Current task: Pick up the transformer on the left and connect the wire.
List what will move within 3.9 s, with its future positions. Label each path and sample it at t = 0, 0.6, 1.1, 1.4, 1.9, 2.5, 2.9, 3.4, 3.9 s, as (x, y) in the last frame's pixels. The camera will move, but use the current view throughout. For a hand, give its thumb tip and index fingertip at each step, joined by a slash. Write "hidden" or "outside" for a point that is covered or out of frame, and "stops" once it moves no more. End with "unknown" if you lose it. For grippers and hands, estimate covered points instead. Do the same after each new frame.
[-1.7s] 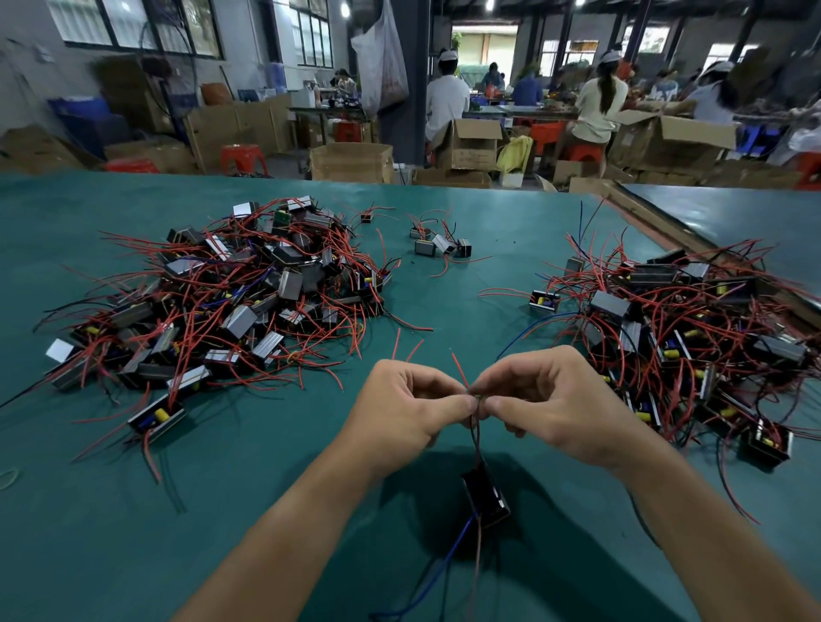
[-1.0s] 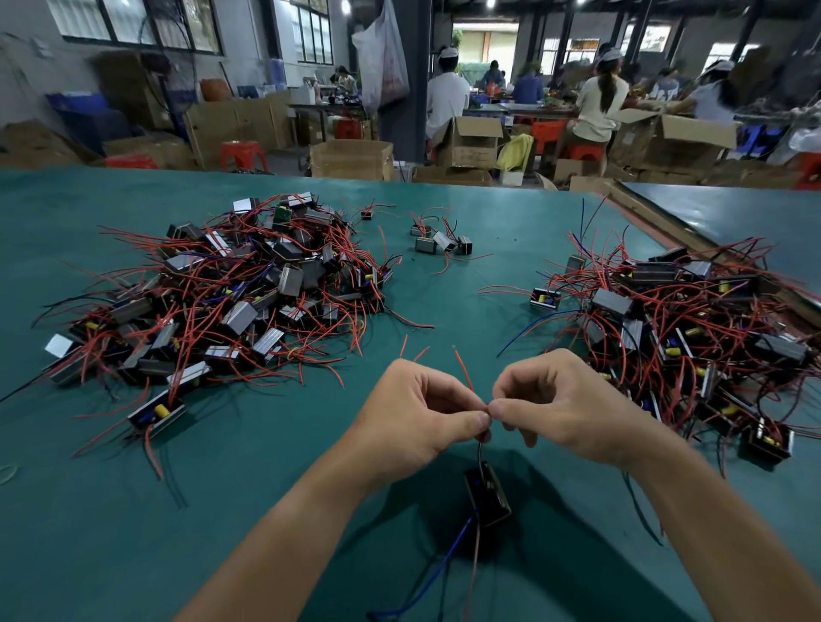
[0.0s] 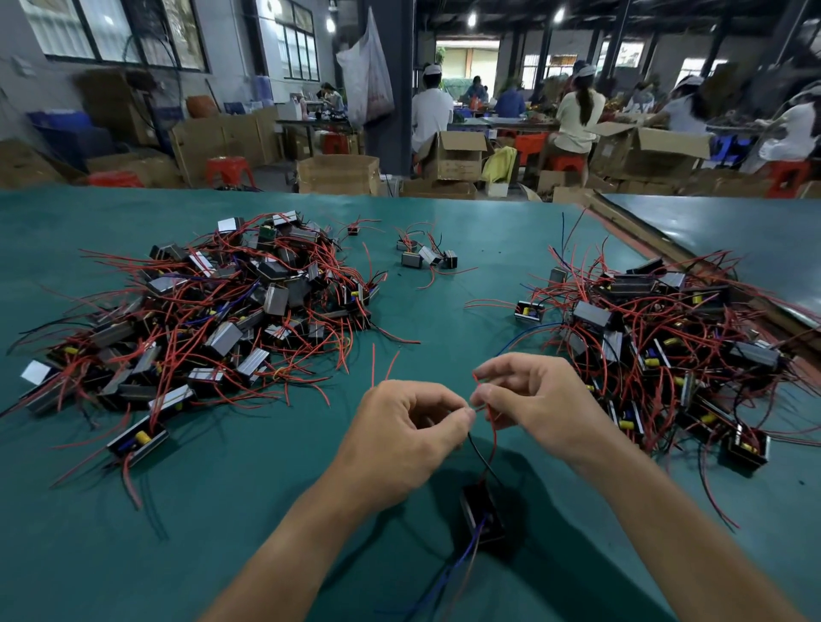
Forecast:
black transformer with red and black wires: hidden (398, 461) (391, 487) (390, 503) (392, 503) (394, 503) (398, 507) (397, 500) (404, 496)
left hand: (474, 410)/(474, 423) (426, 376)/(418, 377) (446, 405)/(443, 408) (436, 401)/(449, 380) (421, 371)/(438, 379) (452, 396)/(457, 407) (449, 400)/(448, 418) (425, 367)/(445, 389) (424, 363)/(440, 376)
right hand: (479, 392)/(475, 382) (486, 388)/(482, 383) (482, 373)/(484, 377) (482, 384)/(476, 377) (485, 381)/(479, 381) (464, 407)/(468, 410) (466, 410)/(459, 417) (482, 396)/(459, 399) (479, 382)/(474, 390)

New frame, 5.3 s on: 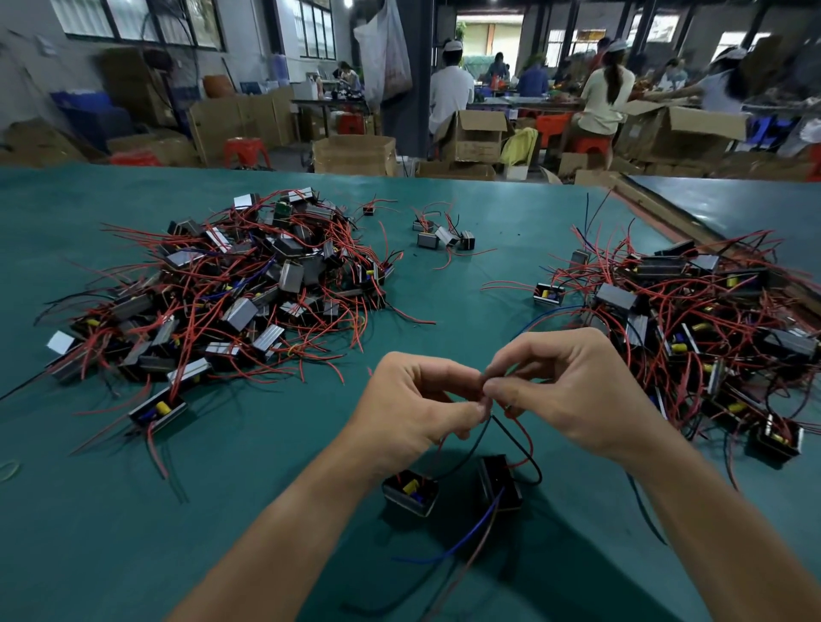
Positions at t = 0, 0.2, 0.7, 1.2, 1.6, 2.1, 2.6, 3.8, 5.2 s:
black transformer with blue and brown wires: (500, 482) (502, 483) (499, 483) (506, 487) (508, 492) (518, 502) (518, 503) (498, 522) (493, 518)
left hand: (487, 408)/(500, 392) (495, 409)/(497, 394) (489, 383)/(483, 383) (491, 407)/(486, 407) (487, 416)/(489, 416) (483, 418)/(489, 412) (498, 416)/(493, 418) (487, 414)/(489, 422) (473, 380)/(487, 386)
right hand: (484, 386)/(488, 380) (478, 389)/(493, 389) (487, 372)/(485, 379) (491, 402)/(488, 398) (485, 411)/(474, 391) (476, 386)/(488, 404) (487, 385)/(494, 409) (487, 407)/(504, 423) (471, 380)/(484, 394)

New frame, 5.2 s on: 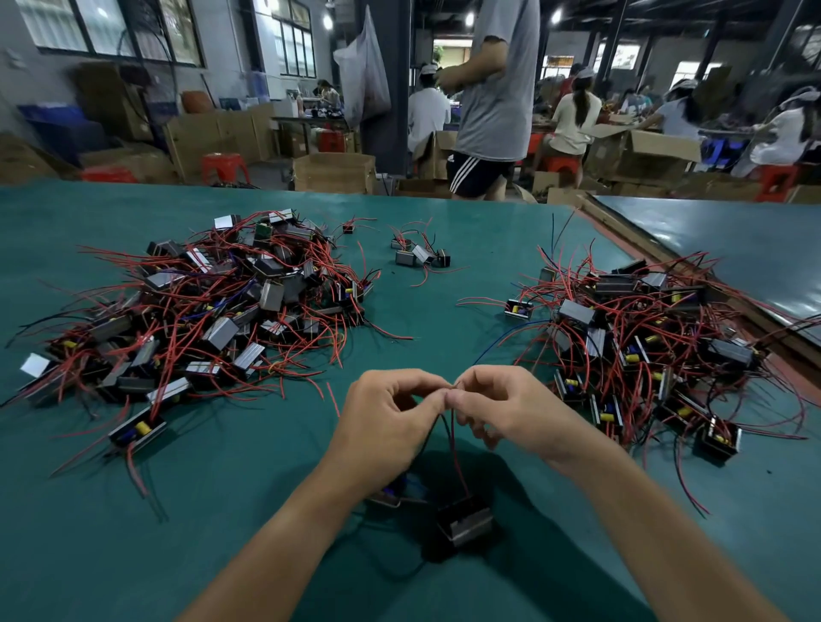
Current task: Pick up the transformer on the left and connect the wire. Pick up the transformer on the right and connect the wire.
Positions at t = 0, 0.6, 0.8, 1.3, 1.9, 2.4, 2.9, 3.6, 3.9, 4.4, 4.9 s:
black transformer with red and black wires: (387, 492) (583, 292) stops
black and silver transformer with red wires: (137, 431) (137, 431) (137, 431) (231, 407) (338, 379) (452, 403) (405, 419) (418, 426) (420, 422) (433, 432) (437, 444)
black transformer with yellow capacitor: hidden hidden hidden hidden hidden hidden (502, 363) (488, 435) (481, 430) (477, 438) (475, 436)
left hand: (445, 392)/(458, 398) (401, 367)/(397, 358) (365, 368)/(348, 340) (177, 429)/(155, 396) (344, 378)/(332, 366) (448, 433)/(448, 385) (415, 427)/(405, 381) (408, 426)/(418, 429) (419, 394)/(414, 416) (435, 404)/(427, 419) (428, 402)/(426, 399)
right hand: (444, 393)/(455, 406) (616, 313)/(652, 292) (541, 338)/(542, 324) (480, 384)/(478, 398) (470, 391)/(471, 403) (452, 389)/(453, 375) (512, 334)/(534, 380) (470, 443)/(462, 441) (460, 402)/(470, 414) (464, 395)/(462, 408) (467, 385)/(469, 390)

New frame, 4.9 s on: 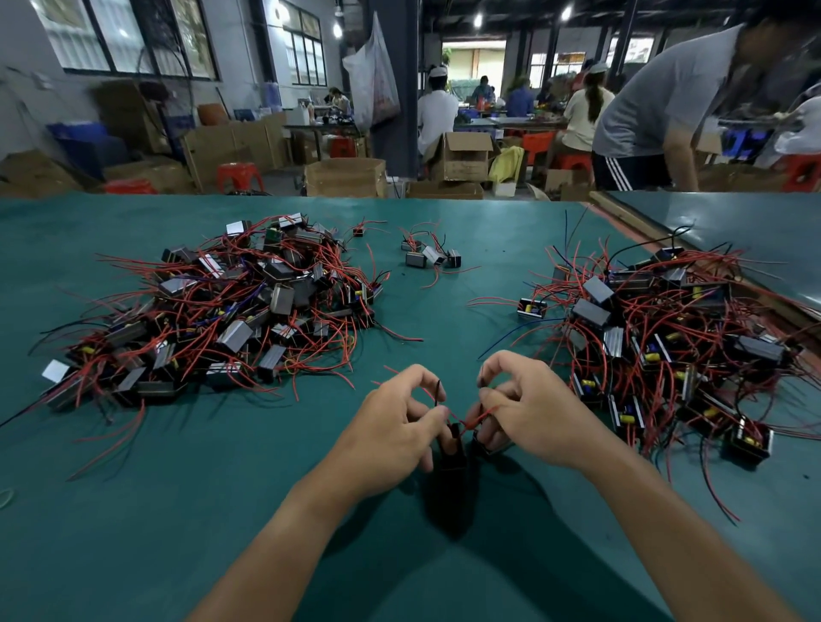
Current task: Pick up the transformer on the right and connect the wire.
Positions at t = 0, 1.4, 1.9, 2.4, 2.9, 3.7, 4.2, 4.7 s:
black and silver transformer with red wires: (449, 449) (441, 474) (440, 473) (438, 475) (435, 472) (427, 471) (424, 479) (421, 488)
left hand: (440, 405)/(438, 402) (460, 414)/(450, 409) (464, 421)/(458, 424) (471, 419)/(468, 429) (468, 418)/(470, 429) (463, 417)/(461, 426) (466, 428)/(462, 430) (473, 437)/(468, 447)
right hand: (480, 387)/(483, 392) (461, 417)/(460, 410) (464, 415)/(469, 424) (464, 408)/(465, 411) (463, 401)/(467, 413) (458, 404)/(451, 413) (473, 428)/(481, 443) (460, 440)/(470, 436)

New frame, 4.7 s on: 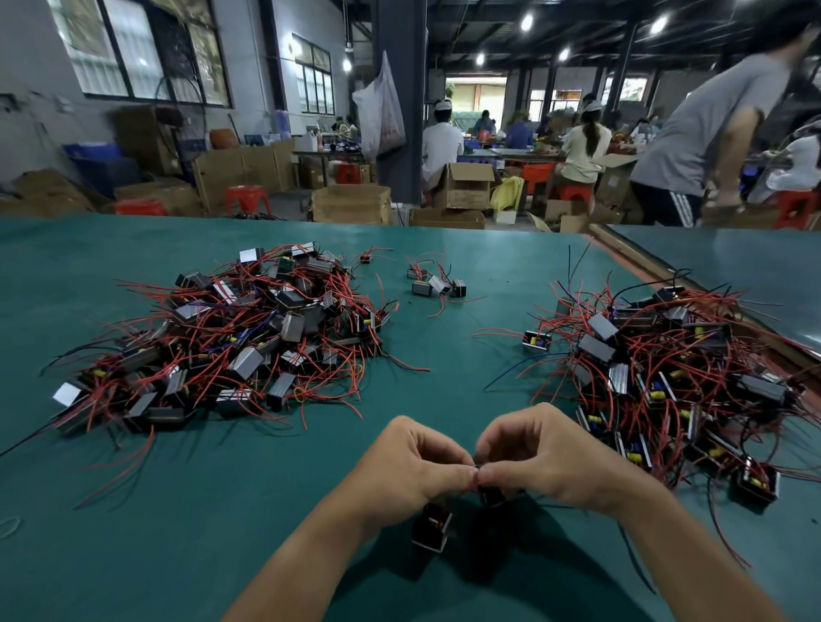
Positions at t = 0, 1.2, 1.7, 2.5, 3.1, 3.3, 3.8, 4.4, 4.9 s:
black and silver transformer with red wires: (431, 527) hidden (426, 523) (425, 521) (423, 517) (421, 514) (419, 515) (417, 515) (416, 537)
black transformer with yellow capacitor: (495, 491) (497, 486) (509, 533) (485, 510) (485, 504) (481, 493) (481, 492) (483, 491) (477, 484)
left hand: (482, 475)/(478, 485) (484, 468)/(483, 465) (482, 477)/(477, 480) (470, 440)/(466, 449) (444, 423)/(443, 434) (440, 419)/(439, 432) (437, 430)/(442, 441) (430, 427)/(432, 434) (474, 431)/(471, 452)
right hand: (470, 478)/(479, 474) (485, 466)/(497, 482) (480, 467)/(481, 468) (471, 474)/(458, 477) (458, 478)/(474, 472) (463, 465)/(473, 462) (463, 471)/(457, 460) (456, 463)/(468, 464) (475, 427)/(477, 440)

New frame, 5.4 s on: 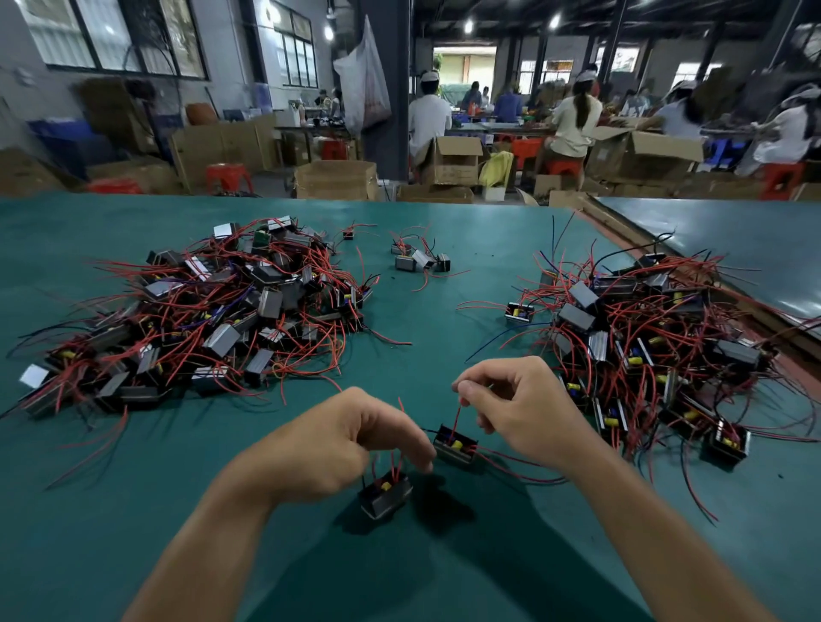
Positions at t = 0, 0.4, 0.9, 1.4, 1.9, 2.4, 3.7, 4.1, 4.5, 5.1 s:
left hand: (342, 461)/(426, 458) (395, 456)/(423, 427) (449, 449)/(451, 429) (440, 459)/(454, 440) (439, 458)/(440, 434) (438, 411)/(445, 408) (440, 417)/(438, 419) (441, 425)/(440, 419) (436, 417)/(430, 408) (436, 428)/(434, 427)
right hand: (460, 385)/(458, 399) (453, 390)/(449, 409) (427, 426)/(418, 420) (418, 449)/(418, 447) (417, 432)/(415, 434) (439, 394)/(445, 406) (440, 401)/(450, 416) (442, 402)/(445, 416) stops

